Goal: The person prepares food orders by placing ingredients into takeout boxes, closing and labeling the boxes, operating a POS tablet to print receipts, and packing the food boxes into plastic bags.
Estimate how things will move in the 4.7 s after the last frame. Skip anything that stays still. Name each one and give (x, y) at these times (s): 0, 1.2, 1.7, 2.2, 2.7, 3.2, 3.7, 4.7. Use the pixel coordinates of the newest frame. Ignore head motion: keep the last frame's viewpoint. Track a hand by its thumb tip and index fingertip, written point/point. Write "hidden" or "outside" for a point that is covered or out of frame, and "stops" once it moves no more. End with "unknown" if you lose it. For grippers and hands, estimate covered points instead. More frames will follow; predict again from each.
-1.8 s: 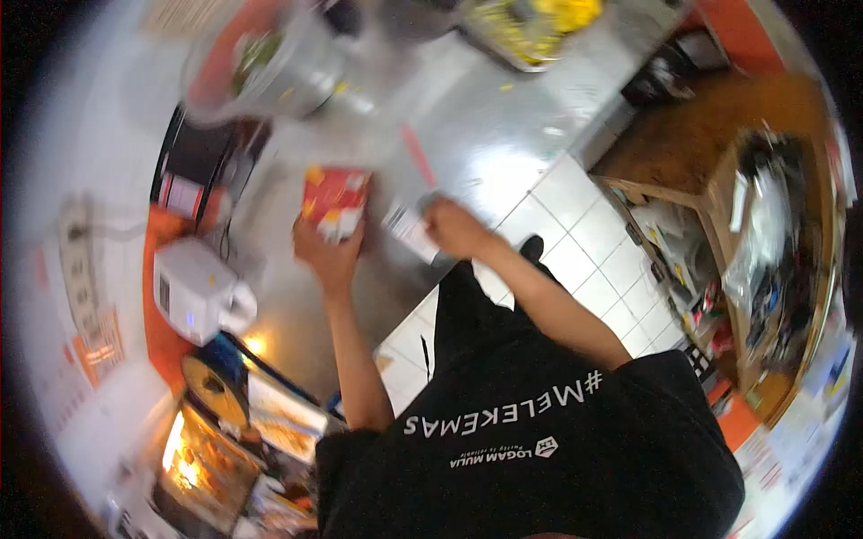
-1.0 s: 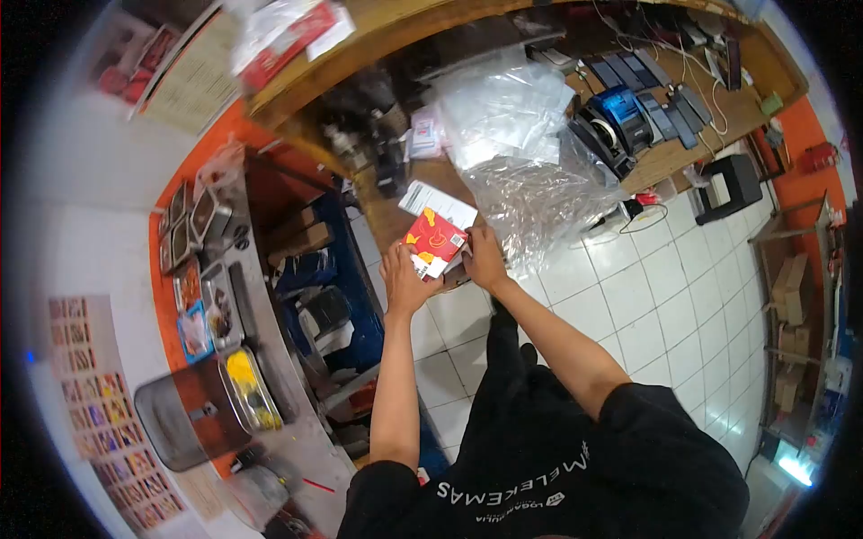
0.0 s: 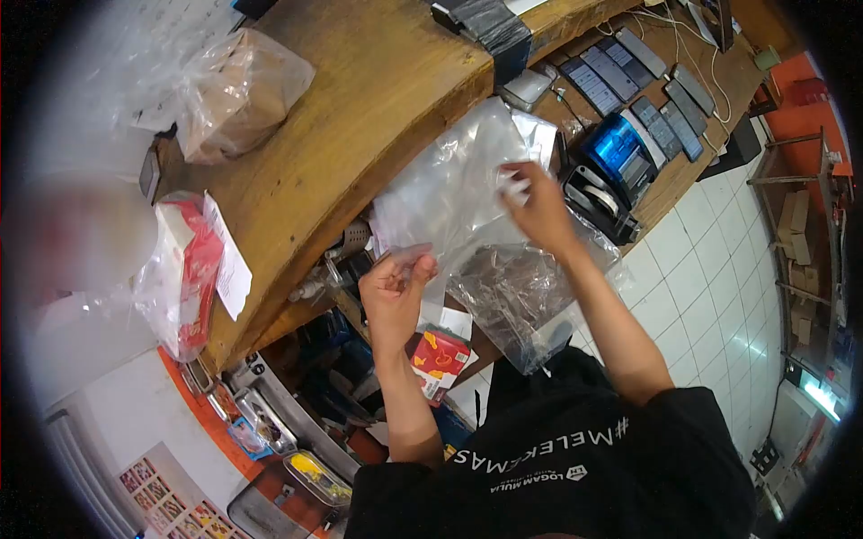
red takeout food box: (438, 361) (438, 361) (438, 361) (438, 361) (438, 361) (438, 361) (438, 361) (413, 355)
clear plastic carrier bag: (452, 189) (538, 373) (561, 442) (578, 475) (583, 403) (563, 468) (529, 482) (418, 486)
left hand: (428, 259)/(430, 250) (536, 411)/(526, 403) (577, 475)/(545, 425) (566, 480)/(548, 449) (577, 451)/(563, 401) (560, 458)/(531, 439) (488, 468)/(457, 481) (423, 517)/(392, 504)
right hand: (498, 196)/(503, 165) (590, 347)/(562, 338) (568, 406)/(527, 392) (647, 488)/(610, 502) (656, 370)/(634, 370) (558, 466)/(569, 461) (575, 437)/(556, 445) (432, 373)/(382, 354)

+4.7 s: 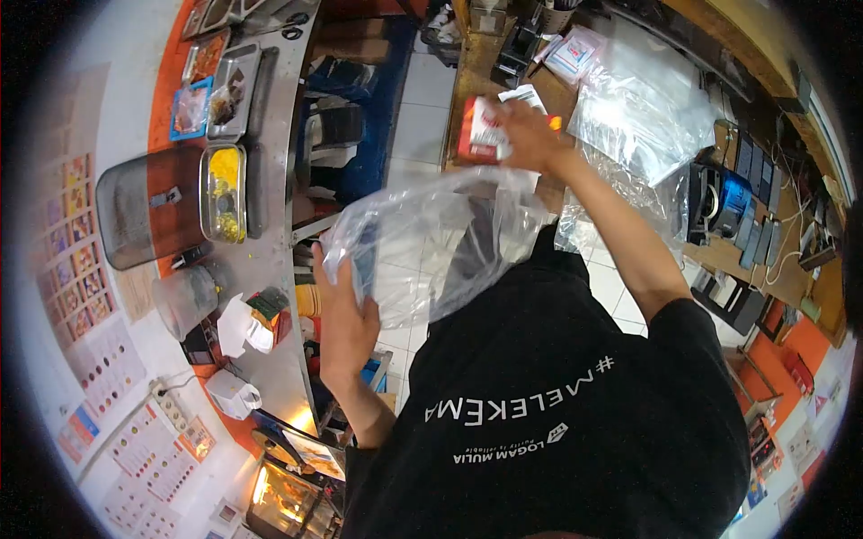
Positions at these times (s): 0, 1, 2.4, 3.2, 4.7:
red takeout food box: (502, 132) (427, 158) (484, 144) (479, 146) (462, 155)
white paper receipt: (523, 101) (523, 101) (523, 101) (523, 101) (557, 128)
clear plastic carrier bag: (429, 245) (424, 156) (444, 159) (441, 153) (450, 164)
left hand: (362, 303)/(345, 252) (377, 208)/(364, 151) (369, 194)/(362, 138) (372, 202)/(363, 147) (406, 223)/(400, 170)
right hand: (502, 161)/(488, 99) (415, 164)/(406, 143) (533, 173)/(539, 161) (552, 173)/(555, 174) (560, 109)/(580, 98)

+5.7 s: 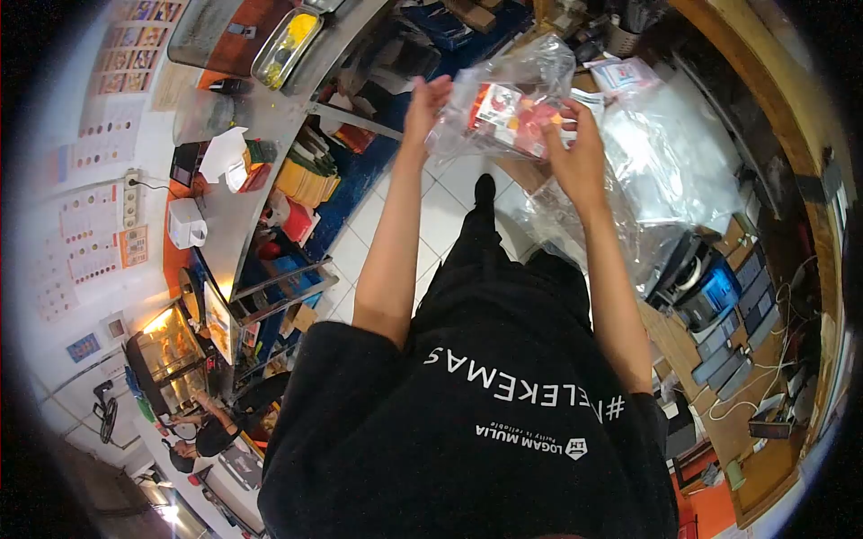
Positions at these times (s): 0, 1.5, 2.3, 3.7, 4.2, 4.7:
red takeout food box: (515, 119) (500, 82) (522, 99) (553, 107) (536, 117) (537, 94)
clear plastic carrier bag: (502, 105) (477, 76) (487, 88) (516, 94) (495, 111) (504, 90)
left hand: (439, 86)/(450, 80) (407, 75)/(416, 49) (382, 84)/(392, 62) (404, 133)/(406, 104) (377, 93)/(381, 70) (417, 64)/(414, 55)
right hand: (548, 122)/(565, 104) (544, 144)/(544, 103) (600, 158)/(610, 148) (800, 216)/(805, 211) (815, 199)/(812, 178) (790, 192)/(804, 183)

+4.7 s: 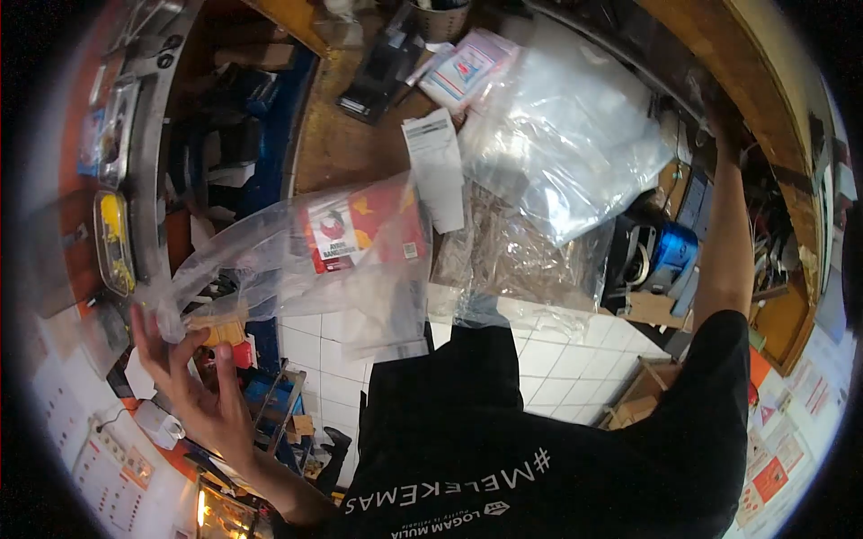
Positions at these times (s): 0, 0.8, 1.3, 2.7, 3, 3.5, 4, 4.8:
red takeout food box: (361, 229) (357, 228) (312, 261) (391, 221) (383, 212) (410, 213) (394, 207) (391, 195)
clear plastic carrier bag: (317, 263) (317, 265) (294, 282) (344, 237) (346, 228) (368, 210) (344, 238) (354, 216)
small clear condiment packet: hidden hidden (618, 158) (327, 245) hidden hidden hidden hidden
left hand: (206, 341)/(194, 330) (227, 343)/(206, 312) (236, 343)/(199, 283) (374, 239)/(362, 213) (364, 225)/(356, 208) (391, 213)/(377, 189) (366, 259)/(364, 242) (368, 245)/(359, 224)
right hand: (715, 95)/(730, 80) (709, 103)/(725, 94) (637, 160)/(626, 151) (362, 287)/(343, 257) (661, 128)/(668, 111) (687, 148)/(691, 139) (387, 251)/(388, 243) (389, 257)/(386, 244)

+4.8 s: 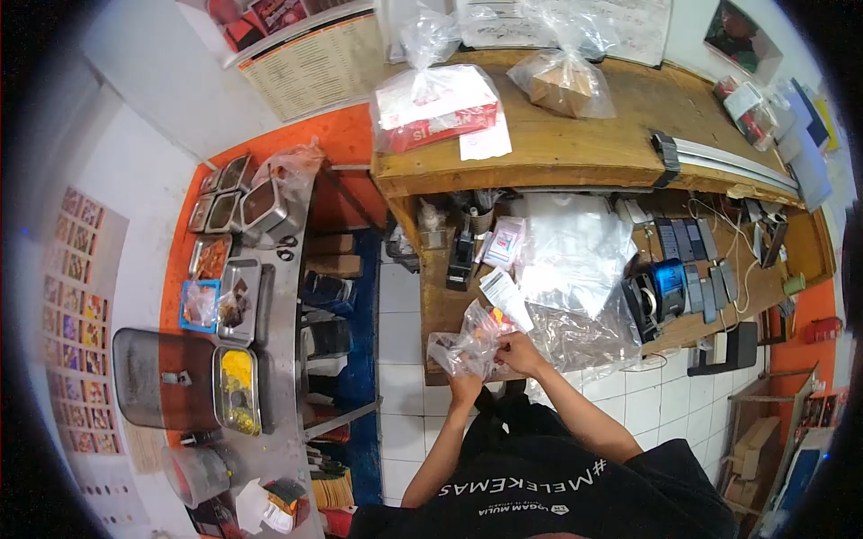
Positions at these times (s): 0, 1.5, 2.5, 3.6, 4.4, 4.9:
red takeout food box: (488, 325) (469, 342) (495, 330) hidden (480, 343) (480, 343)
clear plastic carrier bag: (469, 344) (495, 307) (489, 335) hidden (474, 340) (474, 340)
left hand: (481, 363)/(471, 351) (498, 338)/(491, 340) (473, 359)/(463, 348) (273, 53)/(258, 42) (287, 62)/(276, 55) (412, 397)/(416, 393)
right hand: (499, 358)/(494, 353) (504, 343)/(498, 340) (526, 371)/(521, 370) (343, 141)/(343, 133) (358, 152)/(355, 145) (389, 313)/(390, 305)

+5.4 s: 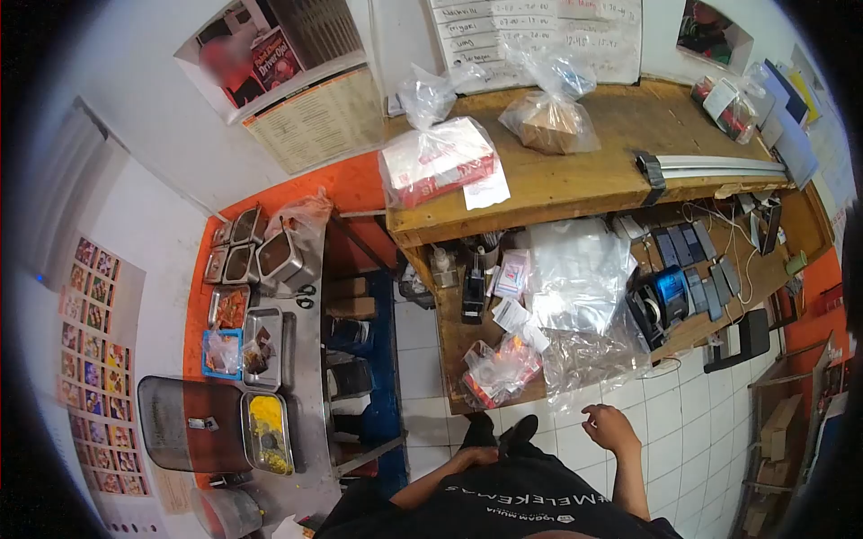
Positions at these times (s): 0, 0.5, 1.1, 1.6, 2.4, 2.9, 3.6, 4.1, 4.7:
crinkled clear plastic wrapper: (591, 364) (591, 364) (591, 364) (591, 364) (591, 364) (591, 364) (591, 364) (616, 346) (602, 353)
left hand: (506, 463)/(502, 463) (498, 459)/(497, 456) (538, 435)/(534, 431) (599, 410)/(593, 405) (596, 410)/(591, 404) (575, 451)/(567, 443) (539, 399)/(524, 402) (579, 358)/(568, 357) (593, 371)/(558, 361)
right hand: (585, 421)/(586, 412) (548, 452)/(558, 450) (598, 419)/(598, 419) (629, 403)/(629, 401) (662, 430)/(656, 427) (640, 397)/(642, 393) (673, 385)/(673, 384) (698, 359)/(697, 357) (631, 347)/(622, 341)

